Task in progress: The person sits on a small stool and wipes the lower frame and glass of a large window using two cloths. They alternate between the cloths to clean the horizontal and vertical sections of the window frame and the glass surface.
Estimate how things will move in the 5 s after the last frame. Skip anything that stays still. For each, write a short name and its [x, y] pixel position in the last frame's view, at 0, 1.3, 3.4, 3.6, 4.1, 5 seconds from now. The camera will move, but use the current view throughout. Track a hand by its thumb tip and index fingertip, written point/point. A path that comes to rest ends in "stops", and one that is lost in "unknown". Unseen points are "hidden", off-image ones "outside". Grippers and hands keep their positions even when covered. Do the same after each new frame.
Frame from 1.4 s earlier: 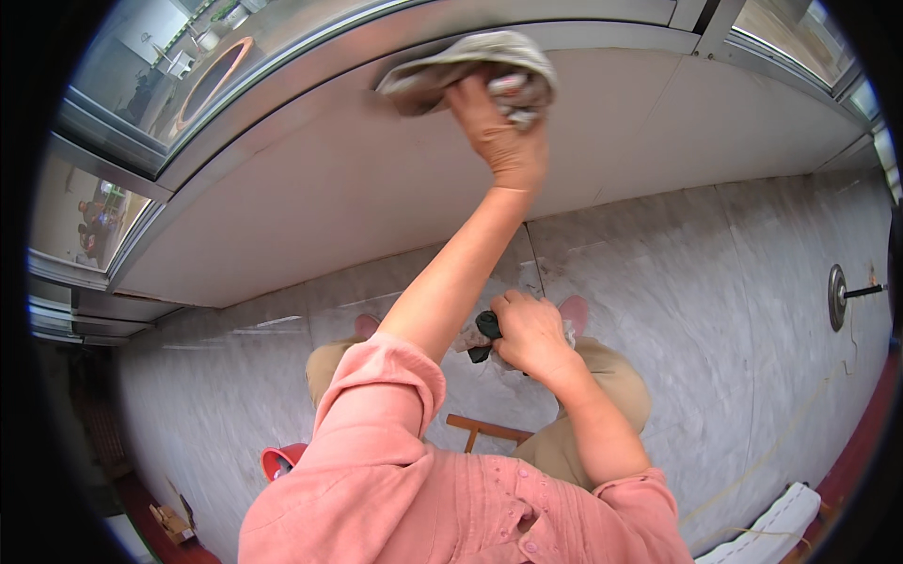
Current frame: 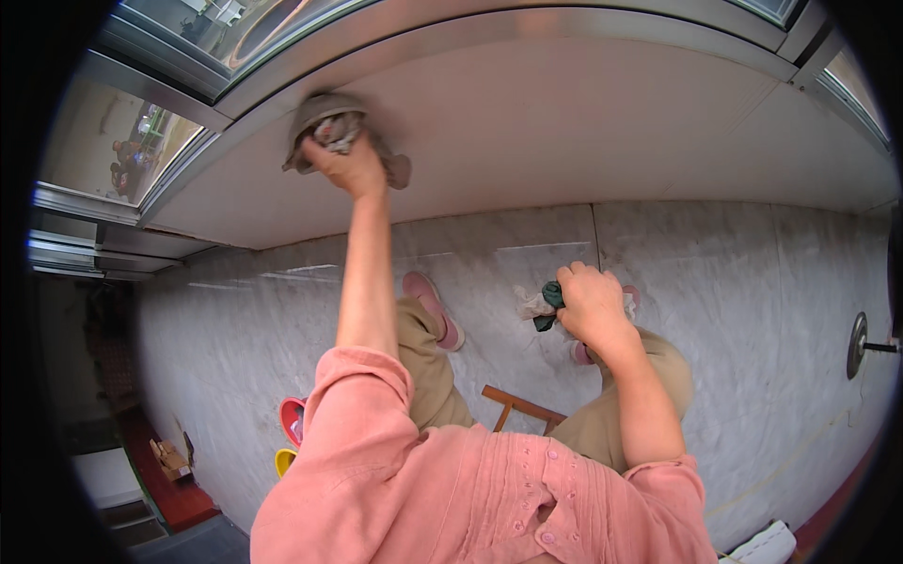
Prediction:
grey-beige cleaning cloth: [339, 134] [574, 76] [606, 56] [455, 93] [380, 145] [445, 148]
green and white cloth bundle: [547, 303] [586, 309] [606, 294] [614, 301] [667, 349] [678, 355]
left hand: [369, 123]/[325, 125] [606, 99]/[595, 69] [564, 73]/[600, 53] [420, 125]/[441, 88] [381, 144]/[363, 127] [437, 139]/[442, 130]
right hand: [569, 305]/[566, 286] [610, 314]/[609, 300] [620, 309]/[626, 291] [622, 311]/[634, 289] [675, 347]/[673, 324] [693, 350]/[692, 330]

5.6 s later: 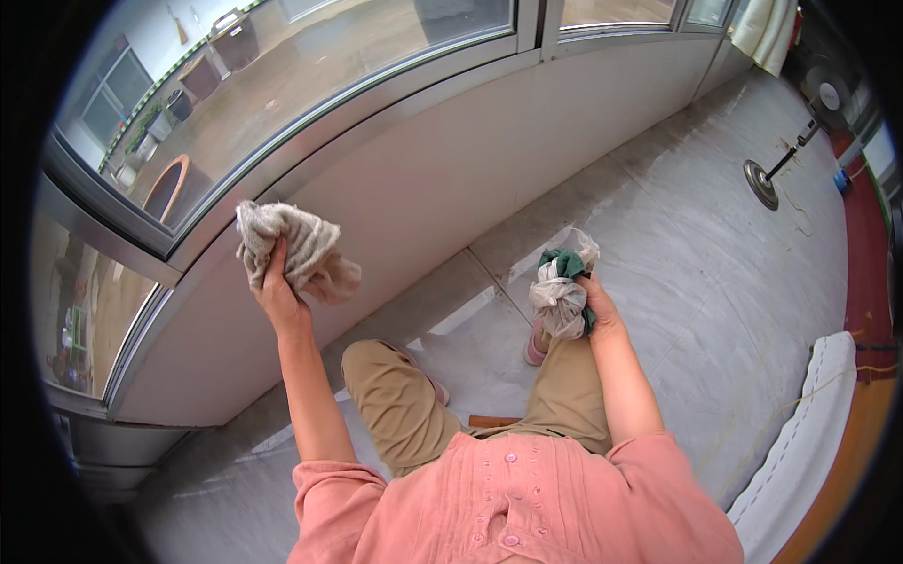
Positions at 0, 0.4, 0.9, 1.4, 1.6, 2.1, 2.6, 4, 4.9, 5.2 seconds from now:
grey-beige cleaning cloth: [296, 250] [387, 151] [166, 305] [263, 315] [235, 313] [225, 315] [186, 291] [370, 431] [342, 358] [351, 334]
green and white cloth bundle: [563, 286] [569, 285] [581, 266] [576, 250] [583, 252] [594, 257] [584, 258] [483, 315] [541, 441] [549, 425]
small wooden stool: [492, 422] [492, 422] [492, 422] [492, 422] [492, 422] [492, 422] [492, 422] [492, 422] [506, 446] [524, 442]
left hand: [279, 240]/[266, 226] [418, 143]/[416, 127] [171, 294]/[156, 313] [282, 294]/[256, 283] [234, 310]/[218, 321] [233, 293]/[210, 318] [195, 267]/[177, 295] [378, 432]/[350, 405] [345, 353]/[330, 330] [354, 336]/[347, 309]
right hand: [569, 272]/[558, 260] [568, 277]/[554, 261] [583, 251]/[569, 238] [578, 238]/[566, 227] [585, 240]/[568, 231] [596, 244]/[583, 231] [586, 248]/[571, 231] [469, 299]/[444, 308] [487, 470]/[491, 466] [481, 487]/[485, 483]

